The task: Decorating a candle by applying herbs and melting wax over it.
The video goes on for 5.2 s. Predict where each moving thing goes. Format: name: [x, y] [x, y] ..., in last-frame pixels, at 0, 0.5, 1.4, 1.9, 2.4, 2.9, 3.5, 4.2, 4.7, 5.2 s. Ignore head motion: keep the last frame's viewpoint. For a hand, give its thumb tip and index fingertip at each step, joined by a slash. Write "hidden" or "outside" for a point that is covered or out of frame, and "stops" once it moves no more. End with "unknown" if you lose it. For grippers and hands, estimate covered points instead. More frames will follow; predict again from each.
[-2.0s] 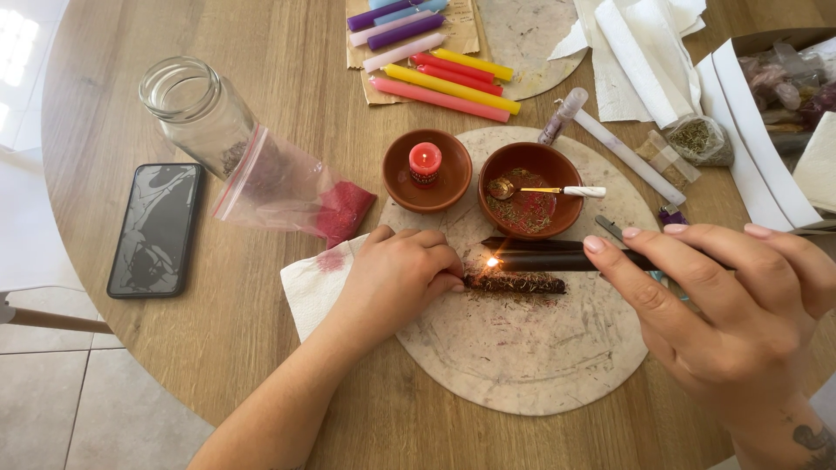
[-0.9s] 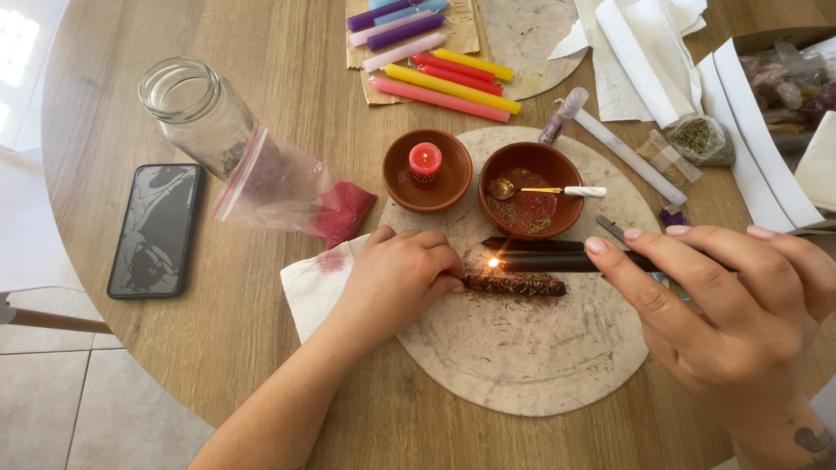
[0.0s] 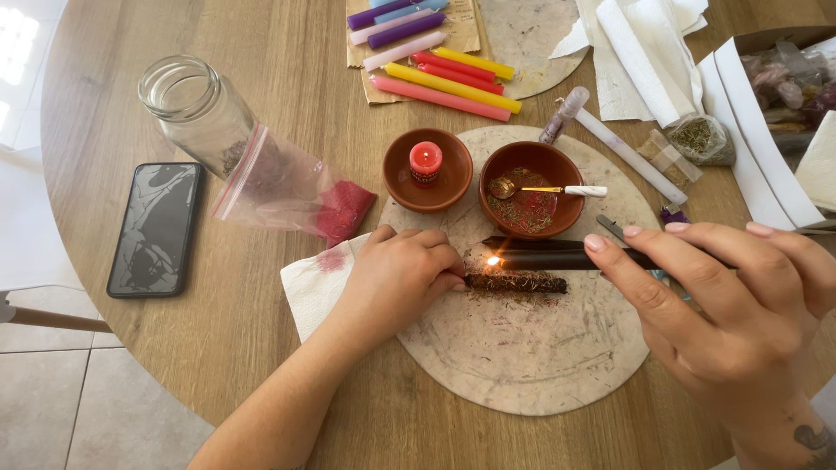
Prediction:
long black taper candle: [609, 260] [604, 260] [607, 260] [642, 265] [662, 272] [669, 272] [684, 273] [696, 278] [709, 282] [719, 283]
right hand: [639, 244]/[591, 247] [636, 245]/[587, 247] [639, 243]/[590, 245] [684, 264]/[631, 249] [708, 271]/[647, 255] [721, 273]/[657, 254] [745, 271]/[684, 252] [742, 276]/[693, 259] [735, 282]/[712, 264] [753, 282]/[724, 264]

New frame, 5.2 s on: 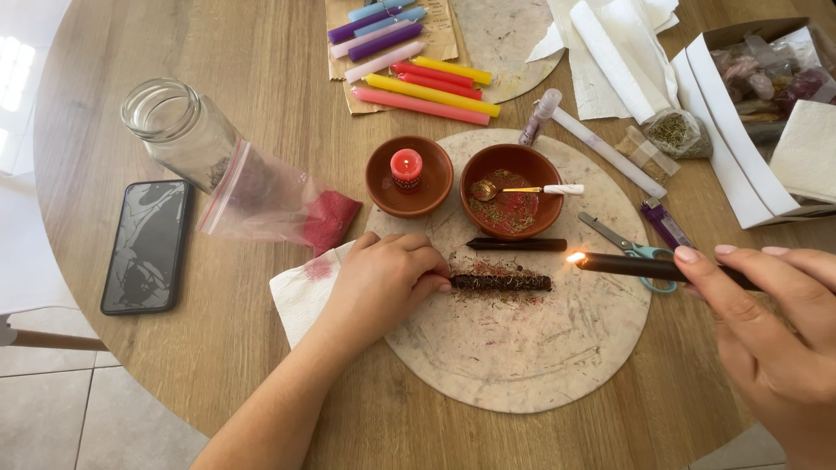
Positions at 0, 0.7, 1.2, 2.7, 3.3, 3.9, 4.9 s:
long black taper candle: [687, 272] [689, 273] [694, 273] [648, 304] [657, 306] stops
gold spoon with white handle: [528, 189] [528, 189] [528, 189] [528, 189] [528, 189] [528, 189] [554, 196]
left hand: [448, 280]/[437, 276] [448, 280]/[437, 276] [448, 281]/[437, 277] [449, 293]/[438, 282] stops
right hand: [720, 269]/[691, 253] [713, 271]/[693, 256] [723, 269]/[697, 254] [639, 309]/[646, 289] [573, 326]/[561, 295] [578, 329]/[565, 300] [596, 192]/[560, 185]

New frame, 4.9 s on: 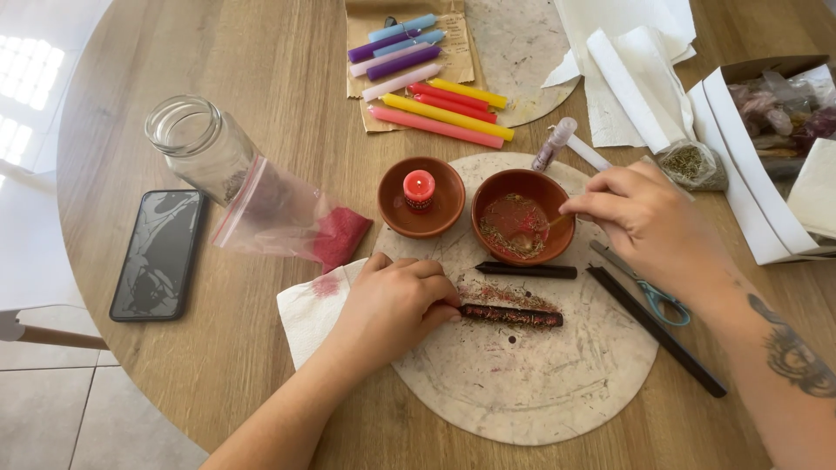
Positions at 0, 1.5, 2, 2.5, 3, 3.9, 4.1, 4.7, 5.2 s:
gold spoon with white handle: [560, 218] [540, 286] [540, 289] [543, 294] [540, 297] [562, 300] [565, 302] [580, 305] [586, 308]
right hand: [602, 216]/[567, 208] [559, 297]/[535, 268] [560, 301]/[529, 270] [577, 303]/[534, 279] [569, 301]/[527, 289] [591, 310]/[557, 284] [592, 313]/[561, 287] [607, 318]/[574, 296] [611, 322]/[586, 295]

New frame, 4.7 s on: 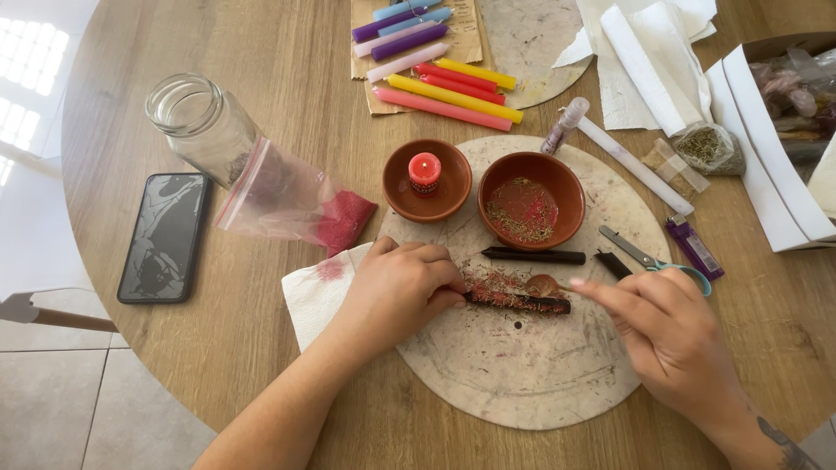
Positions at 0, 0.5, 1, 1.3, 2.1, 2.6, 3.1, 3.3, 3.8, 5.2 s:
gold spoon with white handle: [588, 291] [594, 294] [606, 297] [612, 297] [618, 299] [575, 201] [578, 220] [580, 213] [575, 216] [619, 297]
right hand: [615, 304]/[582, 281] [620, 308]/[595, 280] [636, 307]/[602, 287] [634, 310]/[612, 285] [673, 311]/[636, 301] [604, 205]/[566, 192] [590, 222]/[562, 219] [597, 217]/[568, 208] [590, 218]/[565, 213] [642, 307]/[608, 288]

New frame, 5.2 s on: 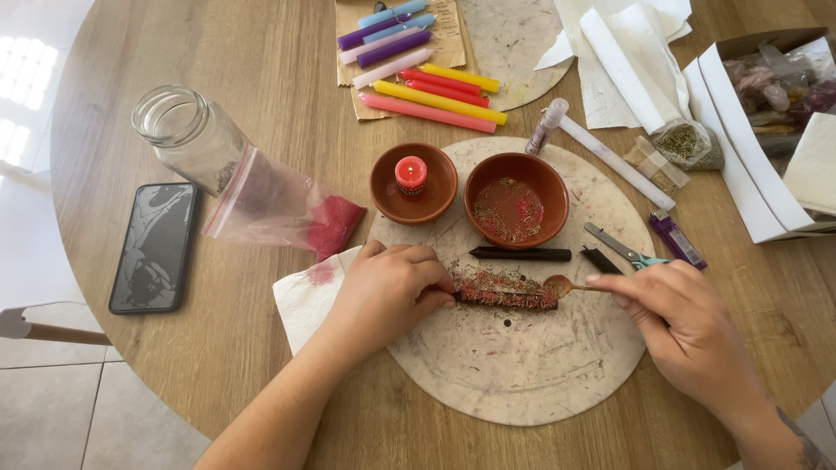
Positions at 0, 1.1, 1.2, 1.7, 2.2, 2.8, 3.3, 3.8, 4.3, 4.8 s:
gold spoon with white handle: [604, 290] [586, 286] [585, 285] [575, 287] [573, 286] [560, 285] [539, 285] [530, 288] [546, 287] [570, 205]
right hand: [626, 298]/[593, 281] [610, 296]/[575, 281] [602, 293]/[576, 271] [595, 294]/[564, 275] [594, 295]/[563, 275] [579, 291]/[550, 268] [568, 287]/[529, 264] [560, 280]/[512, 274] [569, 288]/[530, 277] [589, 222]/[569, 200]

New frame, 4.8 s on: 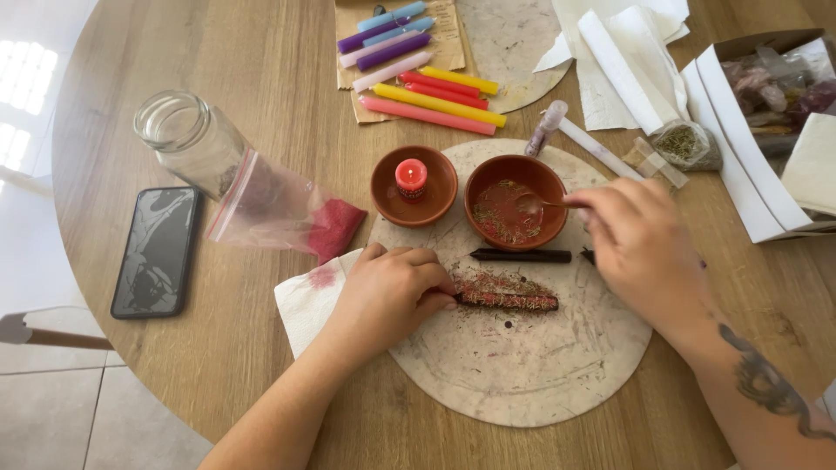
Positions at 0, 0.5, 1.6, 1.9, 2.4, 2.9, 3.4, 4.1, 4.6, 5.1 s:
long black taper candle: [652, 316] [652, 316] [500, 173] [491, 174] [490, 176] [507, 188] [647, 293] [704, 315] [706, 312] [707, 309]
gold spoon with white handle: [570, 205] [528, 210] stops
right hand: [589, 222]/[569, 200] [620, 317]/[656, 291] [521, 180]/[491, 156] [511, 180]/[482, 155] [509, 178]/[481, 157] [525, 196]/[502, 168] [641, 306]/[633, 273] [690, 314]/[649, 302] [704, 311]/[651, 294] [712, 310]/[655, 294]

